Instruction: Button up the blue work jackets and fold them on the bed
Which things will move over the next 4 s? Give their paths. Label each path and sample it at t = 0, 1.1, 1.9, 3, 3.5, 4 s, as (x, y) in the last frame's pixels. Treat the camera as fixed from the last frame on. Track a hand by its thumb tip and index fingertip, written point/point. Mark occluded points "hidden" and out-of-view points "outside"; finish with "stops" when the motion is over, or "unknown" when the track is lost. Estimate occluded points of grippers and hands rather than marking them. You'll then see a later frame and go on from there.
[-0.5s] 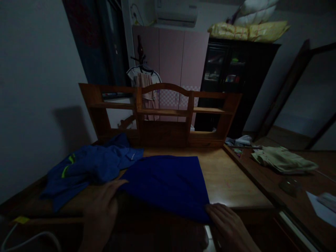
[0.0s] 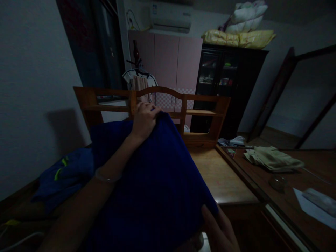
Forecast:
folded dark blue jacket: (150, 182) (234, 179) (233, 176) (218, 171) stops
left hand: (158, 112)/(160, 109) (231, 154)/(229, 149) (201, 162)/(199, 154) unknown
right hand: (201, 241)/(203, 206) (280, 200)/(284, 198) (231, 210)/(223, 191) (224, 167)/(226, 159) (201, 151)/(202, 148) (204, 155)/(202, 152)

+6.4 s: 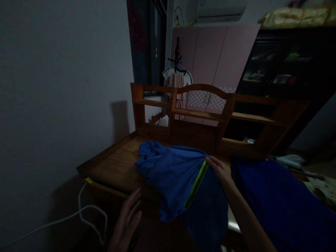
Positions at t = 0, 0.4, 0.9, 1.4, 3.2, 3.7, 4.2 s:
blue jacket with neon stripe: (181, 178) (183, 179) (188, 175) (193, 163) (252, 103) (219, 139) (192, 168)
left hand: (141, 209)/(140, 192) (177, 213)/(177, 196) (165, 175)/(169, 168) (168, 123)/(170, 124) (179, 8)/(157, 5) unknown
right hand: (207, 159)/(202, 160) (210, 182)/(209, 170) (228, 213)/(220, 202) (257, 144)/(250, 145) unknown

